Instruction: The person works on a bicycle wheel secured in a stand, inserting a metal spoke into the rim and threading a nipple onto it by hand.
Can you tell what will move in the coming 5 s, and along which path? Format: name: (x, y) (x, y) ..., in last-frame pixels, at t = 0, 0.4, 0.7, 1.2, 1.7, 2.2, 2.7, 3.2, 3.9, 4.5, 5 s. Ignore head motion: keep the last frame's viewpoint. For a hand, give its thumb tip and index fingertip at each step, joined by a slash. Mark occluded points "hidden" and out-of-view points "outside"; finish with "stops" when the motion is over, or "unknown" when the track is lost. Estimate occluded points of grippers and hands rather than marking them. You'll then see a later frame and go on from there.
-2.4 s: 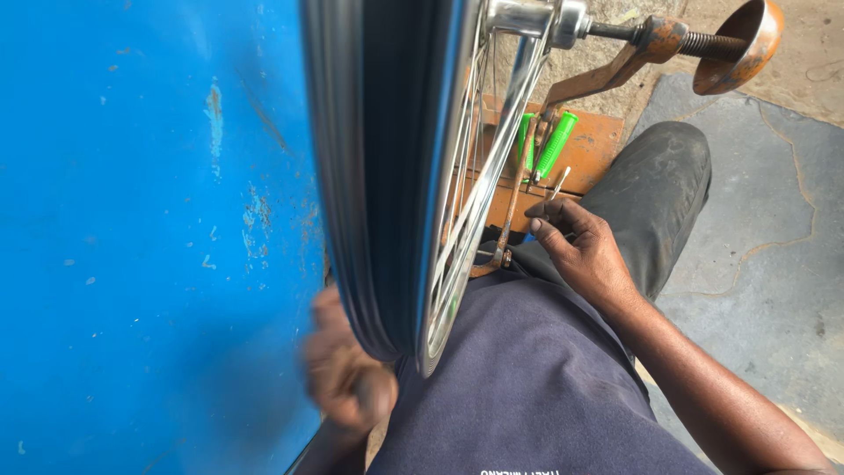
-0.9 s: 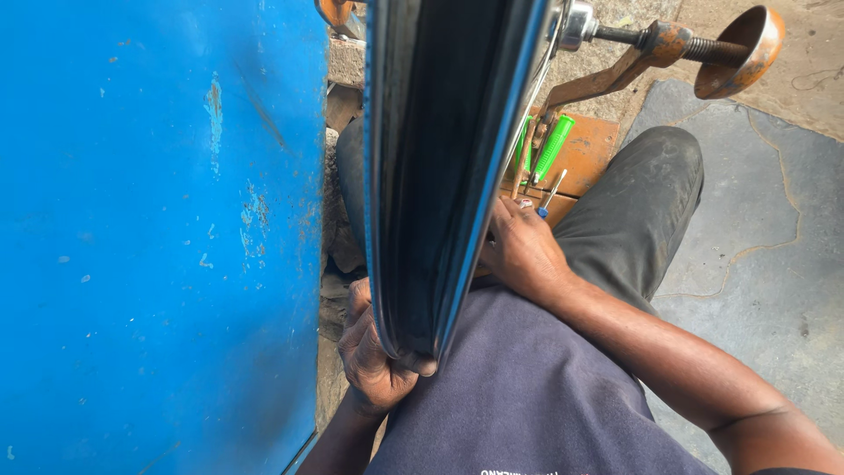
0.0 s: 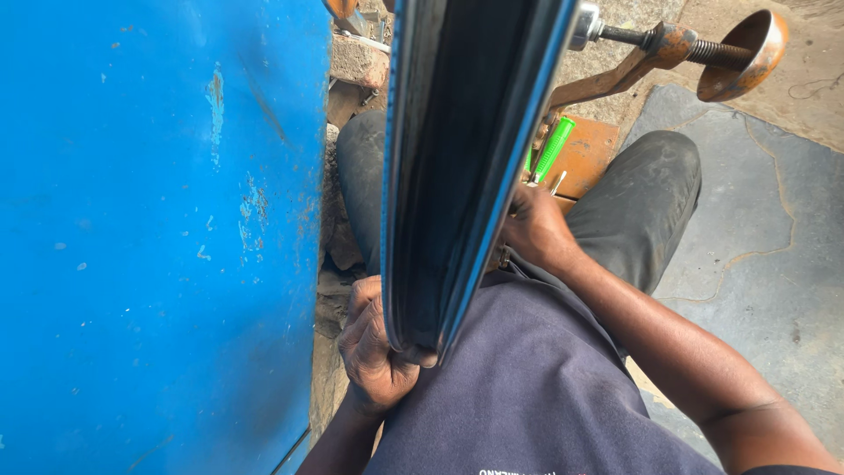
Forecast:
spoked metal bicycle wheel: (462, 158) (458, 158) (480, 159) (477, 158) (474, 158) (464, 158) (461, 158) (472, 158) (472, 158) (459, 166) (461, 168)
left hand: (444, 355)/(414, 300) (449, 336)/(409, 295) (444, 329)/(418, 296) (444, 327)/(421, 292) (440, 319)/(416, 291) (449, 350)/(422, 322) (441, 369)/(422, 330) (439, 367)/(422, 330) (439, 368)/(422, 331) (420, 399)/(412, 332) (415, 402)/(411, 323)
right hand: (486, 221)/(486, 212) (482, 242)/(471, 230) (477, 248)/(472, 248) (472, 267)/(474, 257) (476, 251)/(470, 247) (505, 220)/(505, 201) (475, 226)/(475, 215) (478, 242)/(486, 231) (491, 220)/(500, 210) (483, 222)/(482, 214) (477, 249)/(472, 234)

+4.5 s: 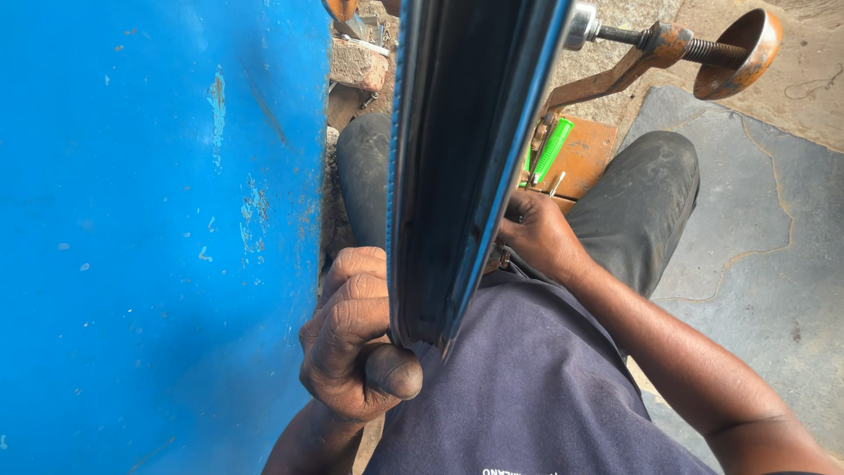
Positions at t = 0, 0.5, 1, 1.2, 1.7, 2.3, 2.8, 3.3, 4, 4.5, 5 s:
spoked metal bicycle wheel: (464, 158) (466, 159) (451, 157) (457, 158) (466, 159) (478, 159) (477, 161) (475, 160) (435, 161) (426, 165) (423, 166)
small round metal spoke wrench: hidden hidden hidden hidden hidden hidden hidden hidden (548, 216) (540, 229) (537, 233)
left hand: (425, 388)/(416, 323) (421, 389)/(416, 314) (422, 378)/(414, 307) (422, 379)/(418, 310) (420, 321)/(420, 253) (432, 305)/(424, 240) (436, 299)/(423, 229) (435, 307)/(429, 243) (420, 303)/(405, 301) (438, 323)/(407, 283) (439, 320)/(417, 286)
right hand: (484, 221)/(483, 213) (478, 247)/(473, 232) (476, 235)/(452, 213) (492, 212)/(480, 199) (494, 206)/(491, 195) (487, 236)/(483, 222) (485, 216)/(485, 215) (502, 185)/(506, 172) (550, 214)/(551, 215) (541, 225)/(541, 227) (539, 230)/(537, 232)

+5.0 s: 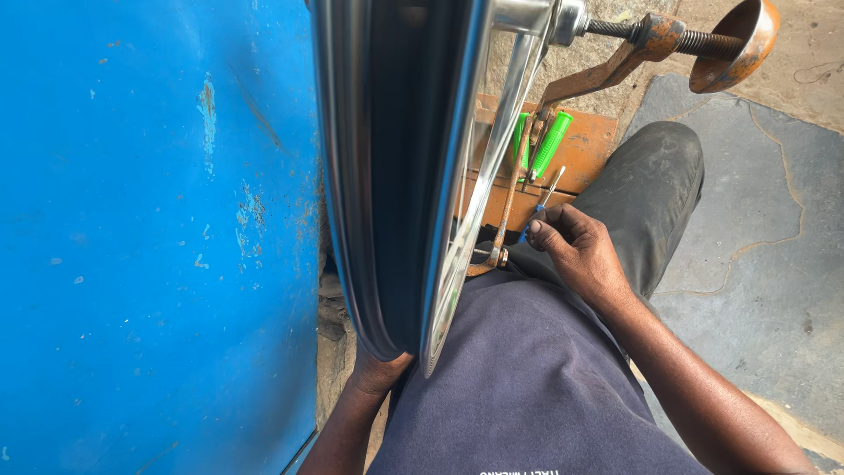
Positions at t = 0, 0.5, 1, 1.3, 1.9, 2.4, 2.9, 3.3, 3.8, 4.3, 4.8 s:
spoked metal bicycle wheel: (415, 165) (415, 162) (421, 157) (460, 104) (460, 104) (460, 104) (460, 104) (460, 104) (460, 104) (460, 104) (442, 119)
small round metal spoke wrench: (531, 230) (529, 237) (573, 205) hidden hidden hidden hidden hidden hidden hidden hidden
left hand: (435, 320)/(412, 286) (436, 324)/(399, 278) (411, 283)/(408, 268) (408, 122)/(410, 88) outside outside outside outside outside (459, 1)/outside (442, 163)/(414, 111)
right hand: (533, 226)/(532, 228) (526, 234)/(528, 235) (580, 206)/(567, 197) (592, 89)/(588, 115) (624, 52)/(616, 51) (555, 153)/(567, 120) (528, 123)/(536, 103) (529, 118)/(536, 106) (527, 121)/(536, 109) (545, 131)/(566, 113) (498, 248)/(503, 247)

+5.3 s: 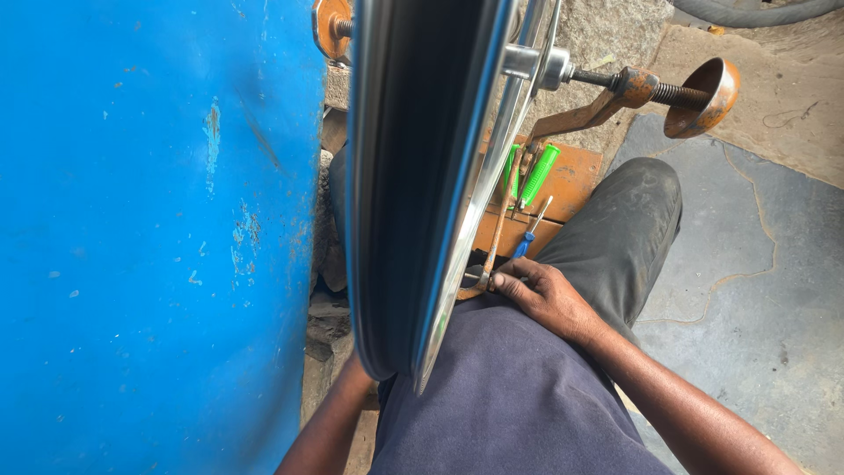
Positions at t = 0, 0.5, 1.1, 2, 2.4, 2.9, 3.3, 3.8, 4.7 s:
spoked metal bicycle wheel: (433, 172) (435, 175) (438, 176) (422, 186) (420, 186) (431, 175) (456, 157) (456, 157) (431, 183)
left hand: (424, 302)/(411, 268) (430, 294)/(417, 261) (430, 292)/(417, 259) (419, 308)/(407, 277) (414, 299)/(403, 269) (378, 192)/(357, 158) outside/(376, 9) outside/(377, 11) (412, 275)/(384, 231)
right hand: (495, 282)/(494, 280) (499, 284)/(497, 281) (499, 283)/(498, 279) (502, 294)/(501, 282) (503, 297)/(503, 283) (515, 279)/(513, 277) (526, 270)/(526, 270) (522, 269)/(520, 271) (533, 266)/(533, 268)

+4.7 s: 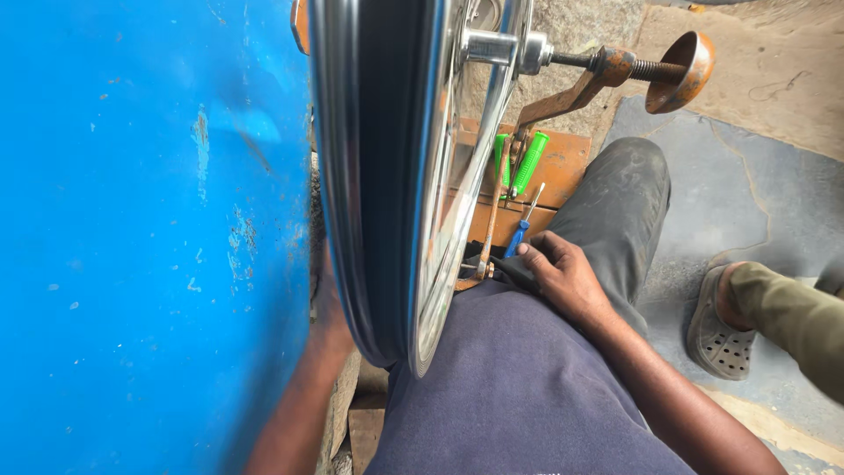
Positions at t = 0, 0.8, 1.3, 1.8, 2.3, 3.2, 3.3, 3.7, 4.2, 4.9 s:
spoked metal bicycle wheel: (411, 172) (401, 180) (403, 179) (394, 179) (401, 177) (423, 169) (430, 168) (438, 166) stops
small round metal spoke wrench: hidden (523, 248) (520, 248) (514, 246) (464, 258) (449, 257) (452, 255) hidden hidden hidden
left hand: (399, 265)/(368, 223) (420, 323)/(403, 287) (427, 334)/(395, 286) (421, 362)/(403, 324) (407, 317)/(400, 293) (430, 291)/(429, 274) (433, 293)/(431, 277) (407, 262)/(430, 265) (422, 263)/(438, 256) (418, 267)/(436, 256)
right hand: (521, 248)/(522, 250) (518, 245)/(516, 234) (517, 245)/(516, 234) (514, 242)/(513, 231) (471, 256)/(463, 242) (441, 257)/(451, 245) (439, 260)/(451, 247) (432, 264)/(442, 245) (442, 258)/(432, 253) (462, 232)/(456, 215)

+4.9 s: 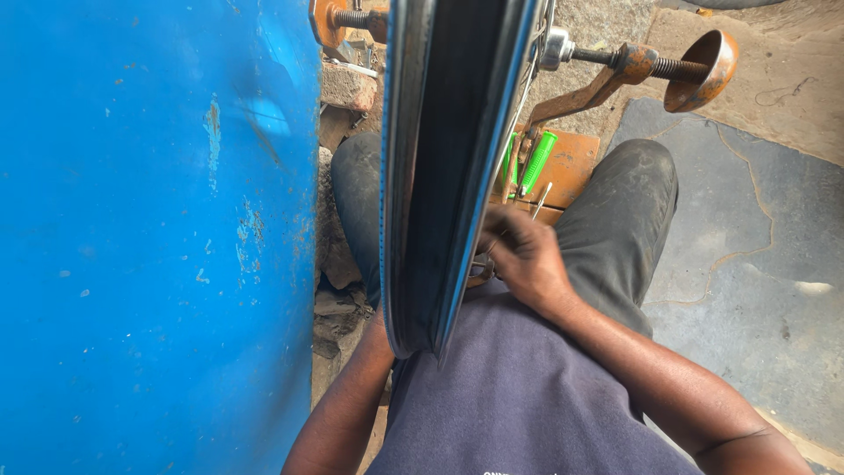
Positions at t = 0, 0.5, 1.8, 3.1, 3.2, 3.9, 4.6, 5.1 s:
spoked metal bicycle wheel: (451, 165) (447, 166) (451, 111) (475, 144) (479, 144) (481, 153) (470, 155) (454, 149)
left hand: (430, 267)/(448, 257) (436, 294)/(434, 273) (430, 249)/(436, 241) (436, 248)/(437, 240) (439, 245)/(437, 229) (434, 214)/(433, 211) (445, 228)/(452, 216) (415, 246)/(427, 240)
right hand: (478, 234)/(474, 217) (479, 239)/(475, 225) (472, 244)/(472, 223) (471, 226)/(470, 216) (468, 230)/(472, 217) (476, 241)/(480, 237) (485, 209)/(479, 197) (479, 218)/(477, 204)

